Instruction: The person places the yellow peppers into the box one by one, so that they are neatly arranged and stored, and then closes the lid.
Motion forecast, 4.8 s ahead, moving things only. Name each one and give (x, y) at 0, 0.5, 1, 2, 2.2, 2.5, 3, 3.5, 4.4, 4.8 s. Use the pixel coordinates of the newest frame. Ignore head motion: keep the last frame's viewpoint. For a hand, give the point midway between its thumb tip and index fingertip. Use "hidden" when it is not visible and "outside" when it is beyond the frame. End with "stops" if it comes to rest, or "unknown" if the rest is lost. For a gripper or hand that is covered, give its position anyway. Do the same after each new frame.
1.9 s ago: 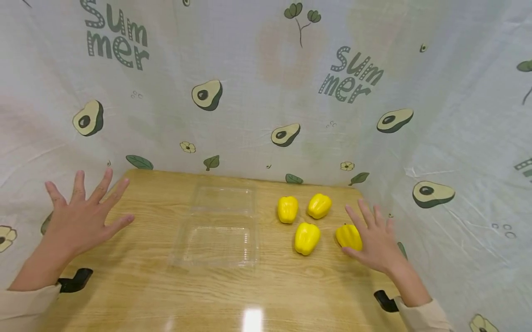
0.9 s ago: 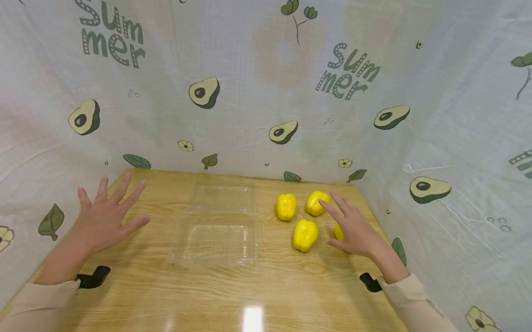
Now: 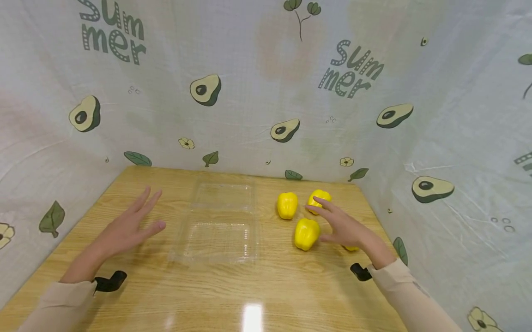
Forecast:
left hand: (158, 209) (167, 213) (171, 218) (177, 229) (177, 230) (177, 228) (179, 233) (177, 238) stops
right hand: (316, 226) (313, 227) (311, 229) (310, 235) stops

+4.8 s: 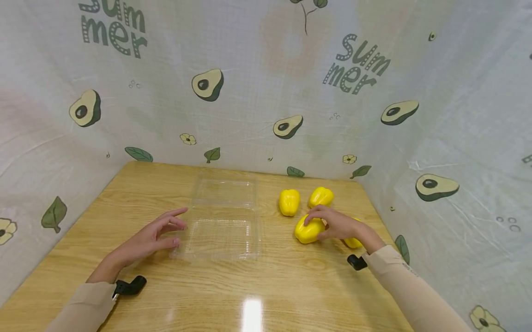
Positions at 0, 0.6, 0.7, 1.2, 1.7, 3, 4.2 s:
yellow bell pepper: (309, 230) (309, 229) (309, 229) (309, 230) (309, 229) (296, 219) (250, 203)
right hand: (315, 235) (314, 235) (313, 235) (313, 234) (313, 234) (297, 222) (248, 207)

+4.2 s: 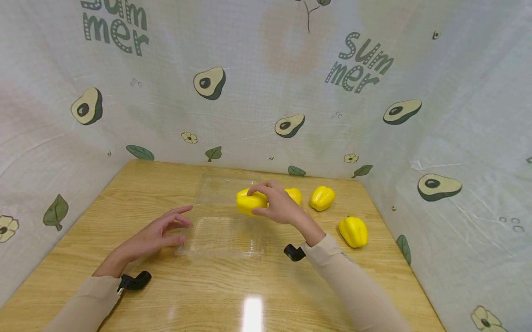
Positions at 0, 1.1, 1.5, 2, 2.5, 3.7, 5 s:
yellow bell pepper: (252, 202) (225, 208) (220, 211) (216, 215) (212, 217) stops
right hand: (250, 206) (223, 211) (216, 213) (212, 217) (208, 220) stops

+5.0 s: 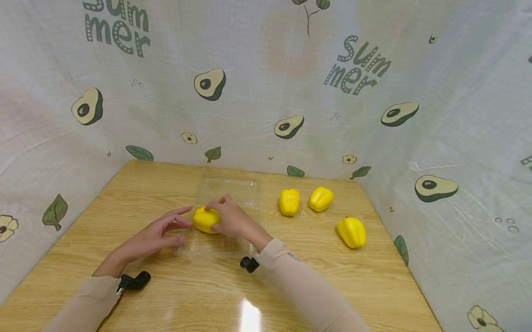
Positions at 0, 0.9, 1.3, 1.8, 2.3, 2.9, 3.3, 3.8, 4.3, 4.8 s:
right hand: (206, 221) (225, 214) (248, 206) (272, 203) (286, 204) (291, 202) (290, 203) stops

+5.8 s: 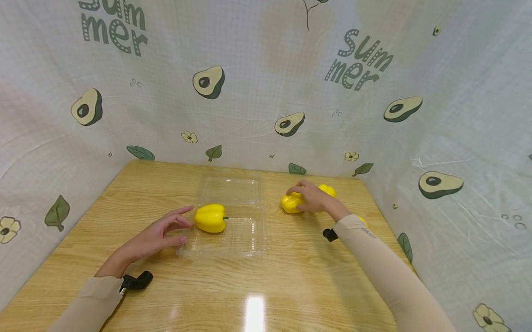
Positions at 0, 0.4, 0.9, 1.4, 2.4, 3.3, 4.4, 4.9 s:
yellow bell pepper: (293, 202) (294, 203) (294, 203) (295, 203) (292, 203) (272, 205) (239, 225) (229, 232)
right hand: (294, 203) (296, 203) (296, 205) (297, 205) (293, 205) (272, 208) (238, 228) (227, 234)

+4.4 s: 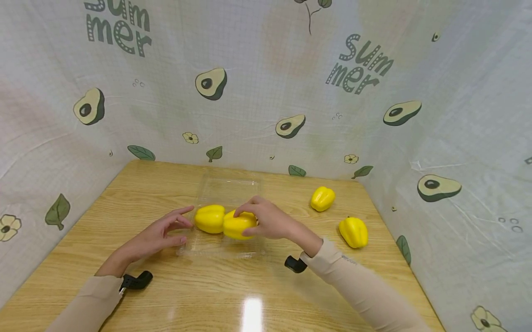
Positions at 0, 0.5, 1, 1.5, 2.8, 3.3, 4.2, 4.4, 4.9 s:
yellow bell pepper: (240, 225) (230, 232) (222, 236) (216, 237) (210, 240) stops
right hand: (239, 229) (228, 234) (220, 238) (214, 240) (206, 245) stops

